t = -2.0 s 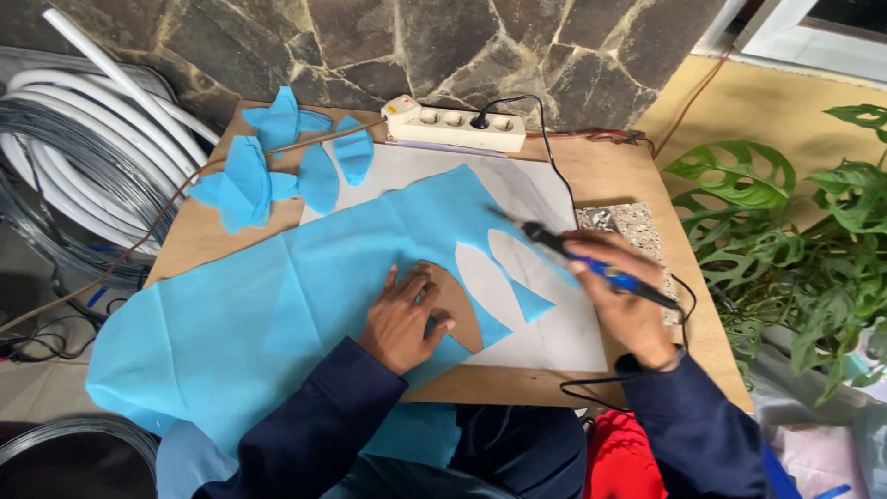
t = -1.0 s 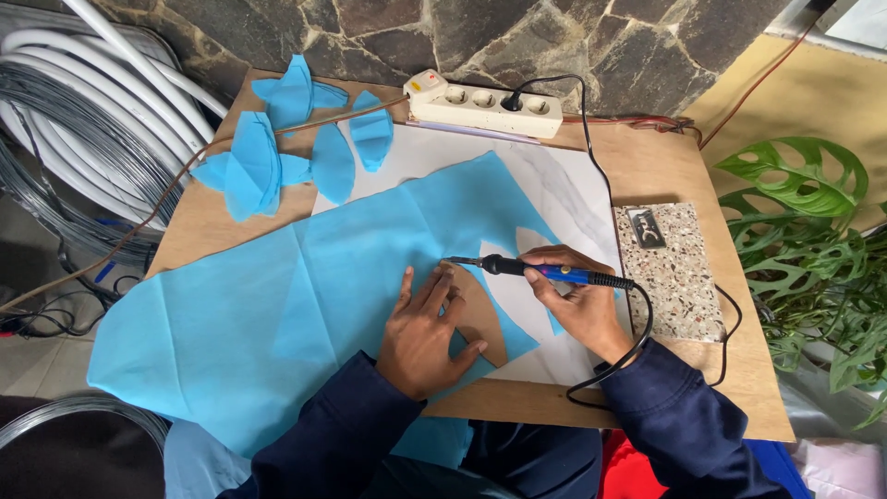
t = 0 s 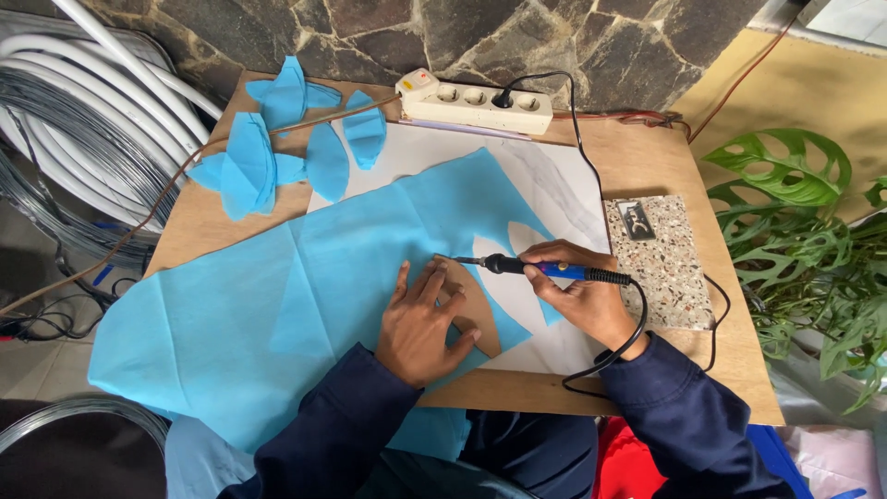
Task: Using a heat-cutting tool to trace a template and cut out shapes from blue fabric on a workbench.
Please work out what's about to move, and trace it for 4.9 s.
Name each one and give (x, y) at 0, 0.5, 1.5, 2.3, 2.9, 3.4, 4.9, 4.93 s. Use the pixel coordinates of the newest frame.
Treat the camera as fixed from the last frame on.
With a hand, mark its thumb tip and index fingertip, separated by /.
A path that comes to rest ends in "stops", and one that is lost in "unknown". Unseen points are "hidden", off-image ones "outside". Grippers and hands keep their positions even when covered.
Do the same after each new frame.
blue and black soldering iron: (538, 269) (555, 295) (569, 380) (572, 434) (575, 460) (579, 470) (450, 290) (449, 290)
left hand: (476, 331)/(462, 298) (477, 328)/(464, 298) (477, 331)/(461, 298) (481, 335)/(461, 298) (482, 335)/(461, 299) (482, 337)/(460, 298) (449, 313)/(426, 286) (449, 310)/(425, 285)
right hand: (527, 266)/(528, 265) (537, 290)/(539, 288) (555, 368)/(543, 369) (555, 420)/(549, 413) (555, 447)/(553, 442) (561, 463)/(559, 452) (437, 284)/(437, 277) (436, 284)/(436, 276)

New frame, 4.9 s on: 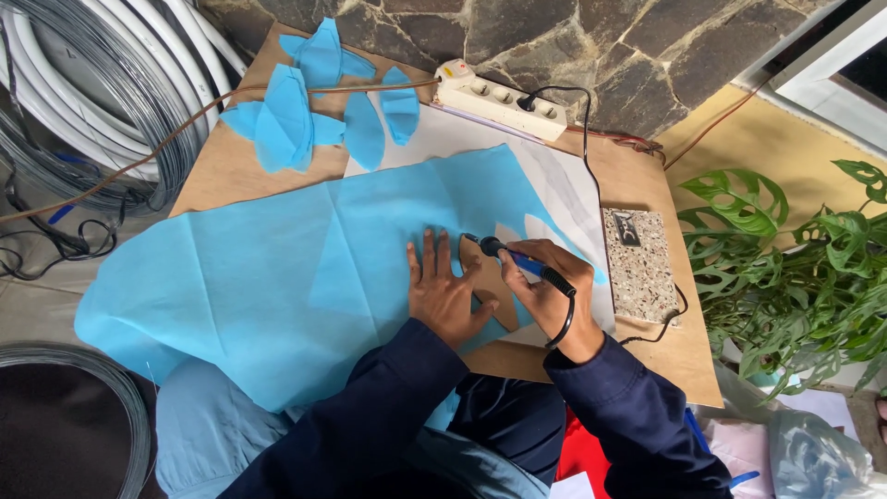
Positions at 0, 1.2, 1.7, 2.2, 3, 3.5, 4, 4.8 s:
blue and black soldering iron: (517, 259) (497, 260) (508, 269) (647, 324) (573, 343) (552, 352) (561, 364) (594, 368)
left hand: (493, 281)/(474, 257) (497, 274)/(473, 260) (494, 288)/(469, 272) (495, 299)/(475, 267) (485, 319)/(484, 270) stops
right hand: (505, 253)/(507, 246) (489, 250)/(488, 251) (498, 259)/(498, 261) (637, 308)/(633, 312) (558, 331)/(561, 331) (536, 338)/(542, 337) (545, 350)/(552, 351) (582, 358)/(584, 359)

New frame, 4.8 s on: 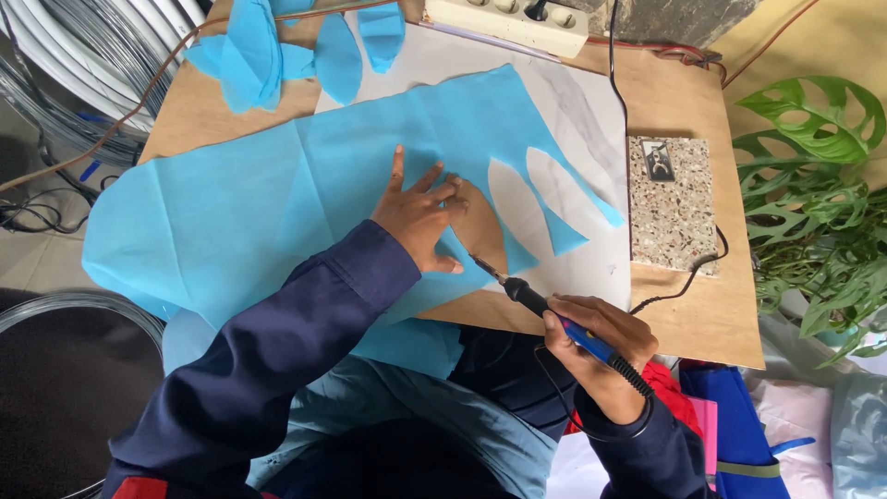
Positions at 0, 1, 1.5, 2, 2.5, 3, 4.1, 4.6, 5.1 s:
blue and black soldering iron: (560, 320) (594, 338) (603, 344) (687, 321) (588, 336) (573, 330) (692, 331) (681, 281) (650, 221)
left hand: (460, 269)/(464, 207) (455, 272)/(459, 216) (455, 272)/(460, 216) (455, 271)/(461, 213) (469, 278)/(463, 210) (468, 278)/(462, 208) (465, 277)/(464, 213) (475, 259)/(464, 213) (462, 217)/(457, 191)
right hand: (546, 308)/(549, 310) (581, 327)/(587, 323) (591, 334)/(598, 334) (677, 335)/(695, 312) (575, 335)/(579, 322) (560, 328)/(567, 319) (673, 341)/(689, 316) (652, 281)/(668, 259) (640, 224)/(652, 201)

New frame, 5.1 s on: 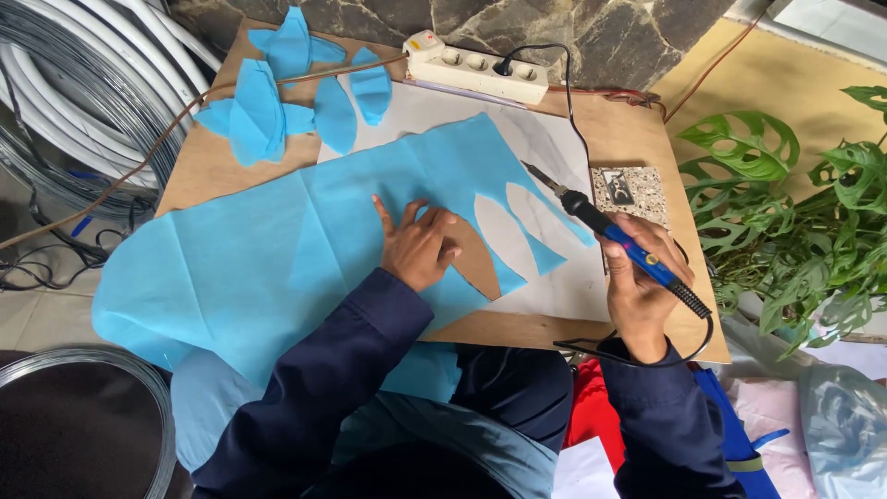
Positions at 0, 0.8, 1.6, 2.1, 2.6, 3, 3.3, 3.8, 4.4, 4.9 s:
blue and black soldering iron: (618, 237) (491, 241) (457, 236) (458, 245) (462, 251) (506, 260) (494, 261) (478, 271) (455, 273) (452, 273)
left hand: (456, 246)/(450, 223) (455, 247)/(427, 191) (455, 248)/(422, 191) (452, 247)/(422, 190) (455, 247)/(429, 194) (457, 245)/(445, 215) stops
right hand: (611, 240)/(617, 222) (475, 230)/(481, 227) (441, 220)/(448, 222) (444, 233)/(447, 232) (450, 238)/(452, 240) (493, 244)/(496, 251) (482, 246)/(485, 252) (464, 257)/(470, 258) (442, 262)/(449, 261) (439, 263)/(447, 260)

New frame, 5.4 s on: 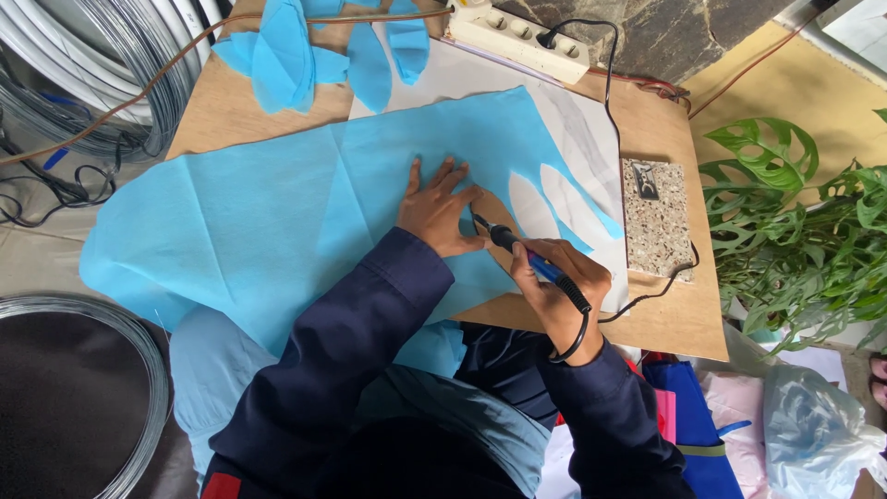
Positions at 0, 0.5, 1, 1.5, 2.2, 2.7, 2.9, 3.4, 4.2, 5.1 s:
blue and black soldering iron: (529, 258) (537, 263) (545, 269) (555, 276) (567, 282) (645, 290) (721, 256) (663, 220) stops
left hand: (487, 237)/(480, 193) (486, 251)/(482, 192) (488, 254)/(483, 193) (488, 256)/(482, 196) (485, 254)/(485, 194) (484, 256)/(485, 196) (485, 257)/(488, 196) (487, 256)/(489, 194) (482, 247)/(480, 167) (479, 248)/(473, 177)
right hand: (516, 241)/(519, 245) (526, 248)/(530, 252) (539, 254)/(543, 261) (551, 261)/(556, 268) (565, 265)/(568, 275) (656, 280)/(655, 287) (728, 253)/(741, 246) (683, 224)/(672, 213) (524, 265)/(499, 242) (487, 245)/(520, 214)

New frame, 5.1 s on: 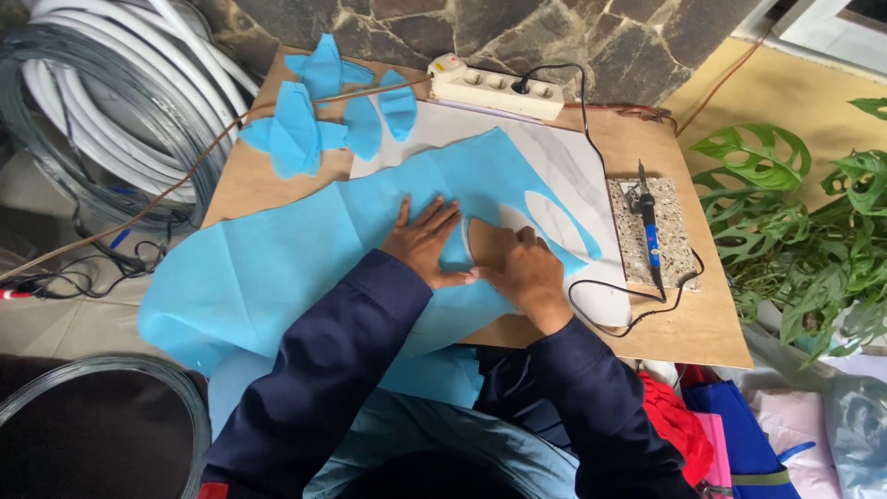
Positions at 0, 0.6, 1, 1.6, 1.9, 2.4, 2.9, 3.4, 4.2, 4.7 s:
brown cardboard petal template: (493, 252) (525, 236) (521, 264) (557, 271) (539, 281) (529, 288) (526, 293) (523, 294) (525, 299) (560, 305)
large blue fabric sheet: (355, 255) (356, 268) (373, 272) (373, 272) (373, 272) (373, 272) (373, 272) (373, 272) (373, 272) (370, 261)
blue fabric petal: hidden hidden (506, 244) (465, 250) (406, 208) (402, 106) (373, 59) (383, 120) (381, 121) (398, 124)
left hand: (474, 277)/(462, 214) (469, 254)/(459, 213) (500, 232)/(505, 240) (445, 187)/(453, 196) (387, 174)/(384, 169) (379, 68)/(393, 71) (371, 67)/(357, 67) (366, 141)/(380, 137) (348, 136)/(365, 133) (466, 286)/(471, 242)
right hand: (478, 272)/(507, 241) (529, 244)/(534, 237) (544, 251)/(532, 260) (598, 260)/(576, 267) (580, 268)/(562, 283) (557, 273)/(543, 280) (553, 275)/(540, 282) (552, 276)/(546, 291) (553, 279)/(545, 292) (600, 296)/(580, 289)

